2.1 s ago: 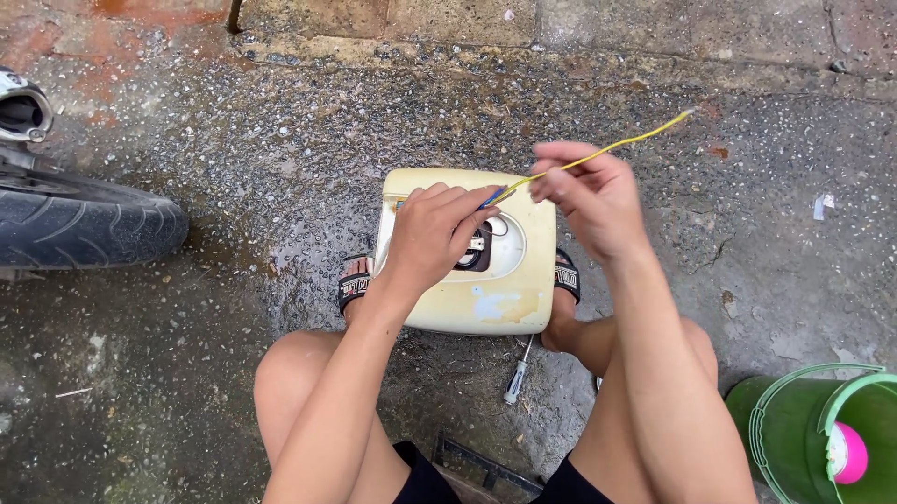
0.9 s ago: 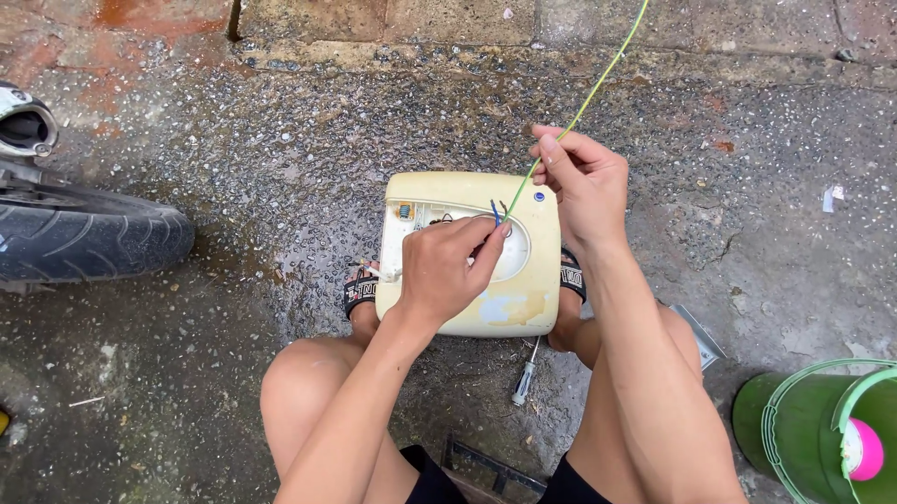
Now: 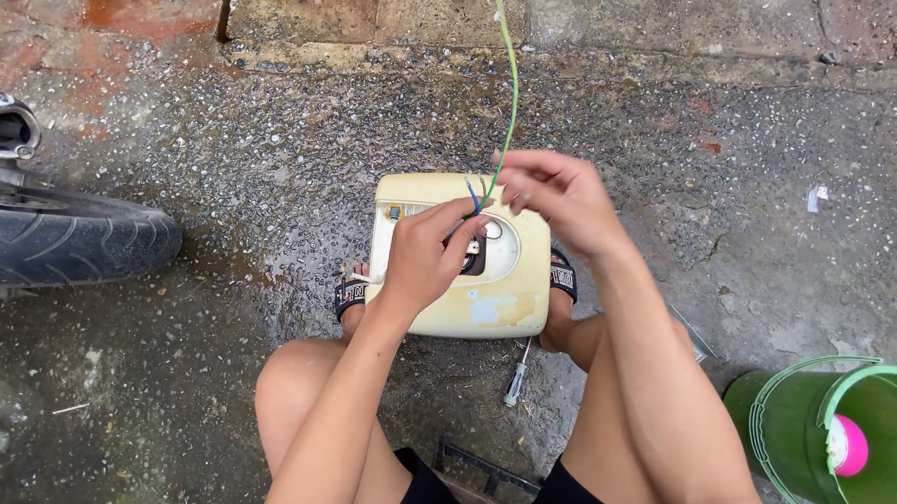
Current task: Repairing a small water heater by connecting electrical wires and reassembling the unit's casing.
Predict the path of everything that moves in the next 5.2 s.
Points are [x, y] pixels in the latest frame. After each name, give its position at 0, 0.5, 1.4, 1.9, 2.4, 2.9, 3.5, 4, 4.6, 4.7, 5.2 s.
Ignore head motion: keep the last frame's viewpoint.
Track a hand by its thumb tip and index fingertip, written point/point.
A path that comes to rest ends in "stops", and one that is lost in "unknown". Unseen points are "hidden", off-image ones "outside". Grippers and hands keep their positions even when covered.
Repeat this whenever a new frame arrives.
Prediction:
white power cable with green-yellow and blue wires: [476, 214] [470, 193] [465, 189] [461, 205] [461, 218] [462, 221] [461, 208] [455, 204] [458, 200] [455, 196] [466, 211]
left hand: [479, 218]/[488, 213] [472, 192]/[482, 203] [461, 189]/[465, 199] [450, 199]/[461, 211] [453, 211]/[462, 215] [452, 211]/[464, 221] [475, 202]/[471, 217] [450, 187]/[463, 206] [452, 188]/[464, 203] [447, 184]/[458, 200] [463, 202]/[467, 223]
right hand: [514, 183]/[505, 159] [484, 188]/[483, 176] [481, 196]/[492, 192] [478, 207]/[482, 194] [487, 194]/[491, 181] [483, 186]/[485, 174] [490, 195]/[493, 186] [483, 214]/[498, 210] [485, 190]/[505, 192] [482, 197]/[502, 194] [481, 211]/[486, 198]

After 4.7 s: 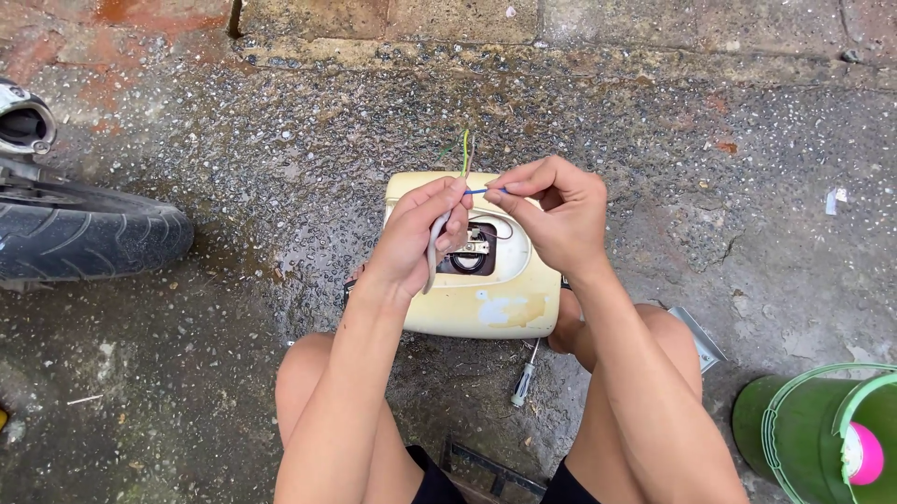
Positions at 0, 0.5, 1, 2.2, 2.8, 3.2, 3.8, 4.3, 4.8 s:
cream water heater: [471, 258] [471, 258] [471, 258] [471, 258] [471, 258] [460, 258] [468, 264] [476, 293] [462, 306]
white power cable with green-yellow and blue wires: [464, 195] [474, 210] [469, 199] [473, 200] [473, 205] [136, 192] [232, 226] [349, 235] [364, 245]
left hand: [456, 182]/[466, 199] [472, 201]/[475, 221] [468, 195]/[477, 216] [471, 197]/[481, 195] [474, 212]/[477, 213] [139, 195]/[147, 195] [226, 229]/[244, 225] [375, 224]/[349, 233] [405, 259]/[361, 253]
right hand: [490, 196]/[511, 194] [490, 210]/[495, 197] [487, 199]/[493, 200] [497, 208]/[499, 190] [484, 199]/[486, 195] [476, 318]/[463, 264] [489, 342]/[485, 298] [479, 386]/[476, 355] [470, 387]/[466, 372]

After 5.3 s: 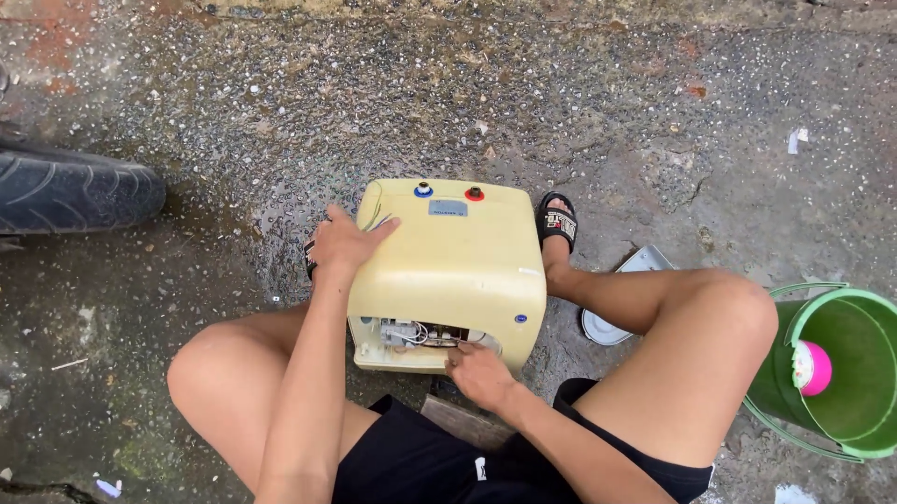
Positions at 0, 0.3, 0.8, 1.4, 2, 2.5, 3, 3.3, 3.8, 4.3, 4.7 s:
cream water heater: [446, 274] [448, 283] [451, 282] [423, 253] [450, 179] [491, 161] [493, 149] stops
white power cable with green-yellow and blue wires: [359, 232] [371, 236] [343, 239] [312, 241] [405, 296] [458, 276] [444, 260] [428, 270] [353, 267] [306, 287] [303, 262]
left hand: [399, 220]/[342, 223] [394, 225]/[358, 246] [352, 219]/[335, 220] [346, 221]/[353, 234] [390, 251]/[398, 254] [507, 263]/[503, 256] [454, 255]/[452, 252] [433, 273]/[423, 297] [357, 264]/[369, 259] [408, 237]/[416, 237] [416, 226]/[428, 227]
right hand: [456, 368]/[456, 369] [521, 268]/[548, 264] [535, 215]/[529, 235] [499, 179]/[503, 178] [483, 120]/[489, 83] [453, 104]/[472, 71] [503, 128]/[487, 147] [472, 187]/[463, 197] [473, 210]/[462, 213] [430, 221]/[422, 225] [460, 266]/[456, 254]

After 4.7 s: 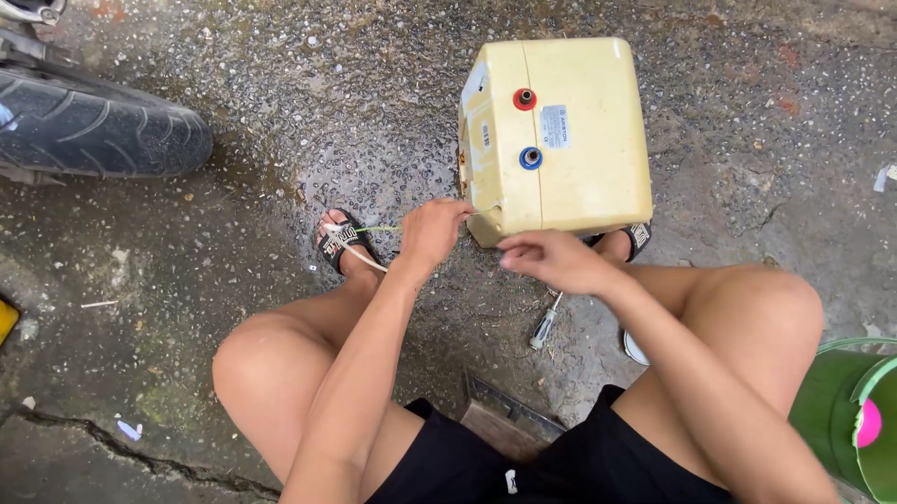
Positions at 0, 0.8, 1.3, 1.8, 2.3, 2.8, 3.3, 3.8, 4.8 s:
white power cable with green-yellow and blue wires: [336, 234] [373, 195] [375, 197] [383, 193] [414, 131] [415, 109] [411, 124] [415, 127] [594, 14]
left hand: [460, 212]/[472, 215] [492, 215]/[491, 216] [477, 223]/[480, 207] [493, 217]/[493, 207] [437, 207]/[445, 184] [412, 210]/[405, 188] [399, 210]/[387, 209] [396, 205]/[393, 208] [510, 215]/[505, 215]
right hand: [506, 265]/[501, 251] [597, 239]/[594, 217] [588, 239]/[580, 222] [574, 240]/[568, 222] [583, 247]/[577, 226] [591, 256]/[586, 229] [600, 251]/[594, 216] [590, 257]/[586, 222] [613, 37]/[573, 20]

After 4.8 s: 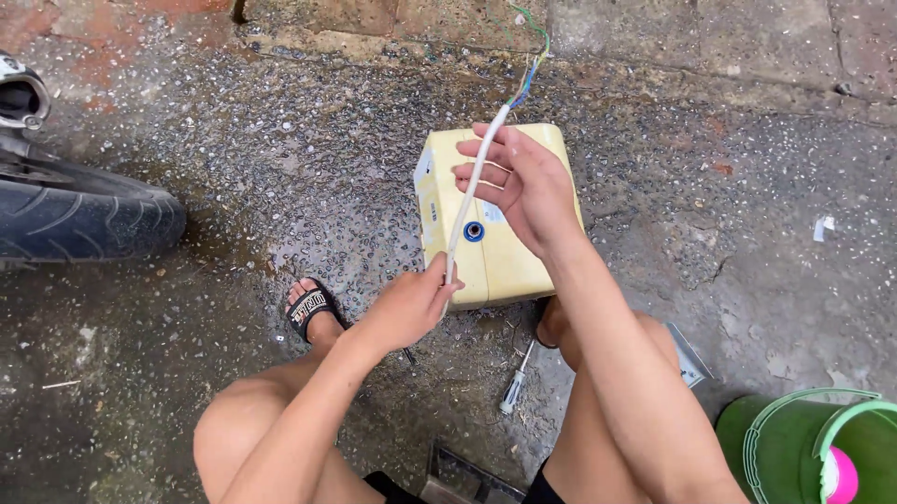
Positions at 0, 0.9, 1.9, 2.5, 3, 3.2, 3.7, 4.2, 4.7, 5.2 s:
white power cable with green-yellow and blue wires: [496, 123] [438, 191] [304, 300] [339, 288] [346, 287] [349, 285] [393, 290] [397, 273] [396, 269] [404, 275]
left hand: [449, 286]/[446, 286] [430, 197]/[453, 187] [292, 304]/[305, 303] [328, 288]/[346, 282] [338, 288]/[348, 290] [342, 287]/[353, 288] [385, 288]/[395, 290] [385, 274]/[395, 271] [391, 269]/[390, 270] [397, 278]/[402, 275]
right hand: [514, 140]/[483, 126] [471, 178]/[463, 161] [428, 287]/[418, 280] [459, 276]/[450, 267] [464, 275]/[456, 270] [466, 275]/[459, 269] [458, 279]/[455, 274] stops

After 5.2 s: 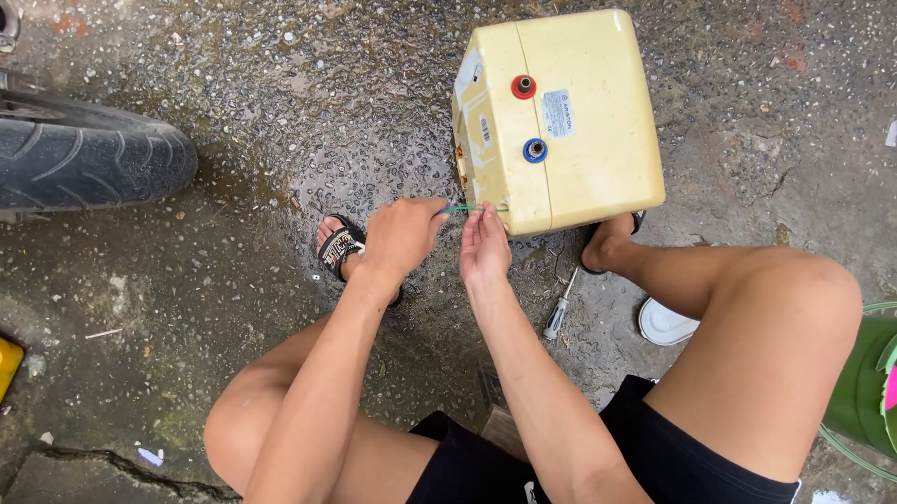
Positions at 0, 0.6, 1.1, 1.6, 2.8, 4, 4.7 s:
white power cable with green-yellow and blue wires: [440, 211] [455, 218] [464, 220] stops
left hand: [435, 215]/[439, 211] [472, 215]/[475, 215] [475, 216]/[479, 218] [483, 212]/[484, 216] [485, 218]/[483, 219] [483, 223]/[479, 217] [484, 220]/[487, 219]
right hand: [492, 210]/[490, 203] [653, 179]/[649, 157] [641, 164]/[641, 142] [647, 166]/[646, 146] [656, 171]/[654, 152] [655, 176]/[653, 157] [653, 179]/[651, 161]

